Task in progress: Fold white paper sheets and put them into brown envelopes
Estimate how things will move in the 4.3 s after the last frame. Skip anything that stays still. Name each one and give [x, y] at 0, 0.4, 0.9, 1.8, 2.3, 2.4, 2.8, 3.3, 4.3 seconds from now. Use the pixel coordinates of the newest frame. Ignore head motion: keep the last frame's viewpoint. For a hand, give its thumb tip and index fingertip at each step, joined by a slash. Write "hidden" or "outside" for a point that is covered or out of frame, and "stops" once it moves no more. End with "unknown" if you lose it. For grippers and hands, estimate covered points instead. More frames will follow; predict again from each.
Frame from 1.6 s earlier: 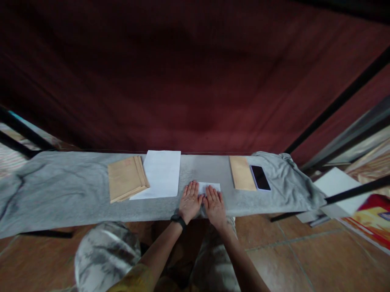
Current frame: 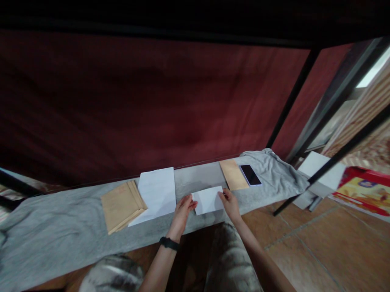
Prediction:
brown envelope: [120, 206] [120, 206] [120, 206] [120, 206] [120, 208] [123, 212] [130, 227] [152, 222] [184, 231]
left hand: [192, 198]/[193, 198] [196, 201]/[193, 193] [198, 200]/[198, 193] [185, 207]/[184, 198] [117, 228]/[108, 228] unknown
right hand: [220, 194]/[218, 195] [217, 190]/[215, 190] [208, 199]/[207, 191] [212, 205]/[213, 193] [212, 206]/[211, 195] [211, 205]/[211, 195] [212, 204]/[212, 193] [185, 227]/[182, 222] [207, 222]/[202, 220]

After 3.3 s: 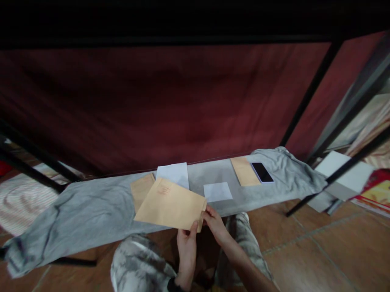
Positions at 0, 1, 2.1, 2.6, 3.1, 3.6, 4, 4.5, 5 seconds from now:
folded white paper sheet: [218, 192] [218, 192] [218, 192] [218, 192] [217, 192] [222, 189] [219, 196] [216, 200] [215, 195]
brown envelope: [171, 206] [199, 216] [206, 230] [197, 213] [187, 207] [186, 208] [186, 209] [192, 209] [196, 208]
left hand: [195, 220]/[191, 216] [207, 229]/[203, 206] [206, 241]/[211, 216] [201, 226]/[201, 200] [191, 219]/[187, 195] [190, 220]/[186, 195] [190, 221]/[186, 196] [195, 221]/[193, 195] [198, 221]/[197, 194]
right hand: [200, 212]/[196, 209] [220, 211]/[215, 209] unknown

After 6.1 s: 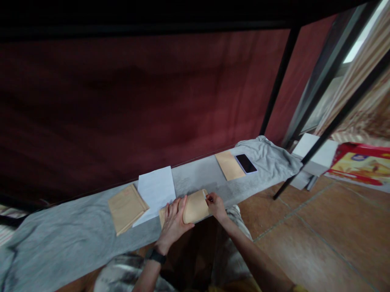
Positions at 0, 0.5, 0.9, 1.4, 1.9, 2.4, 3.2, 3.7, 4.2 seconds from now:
brown envelope: [185, 210] [191, 195] [193, 188] stops
left hand: [189, 222]/[185, 197] [181, 211]/[170, 204] [202, 202]/[197, 200] [194, 201]/[191, 190] [201, 179]/[199, 172] [204, 186]/[205, 178] [204, 205]/[207, 194] [202, 204]/[206, 198] [200, 204]/[204, 196]
right hand: [207, 200]/[207, 200] [210, 197]/[210, 197] [209, 199]/[209, 196] [211, 197]/[205, 192] [210, 198]/[203, 193] [210, 199]/[203, 194] [199, 181]/[196, 174] [202, 185]/[199, 178] [205, 208]/[201, 198]

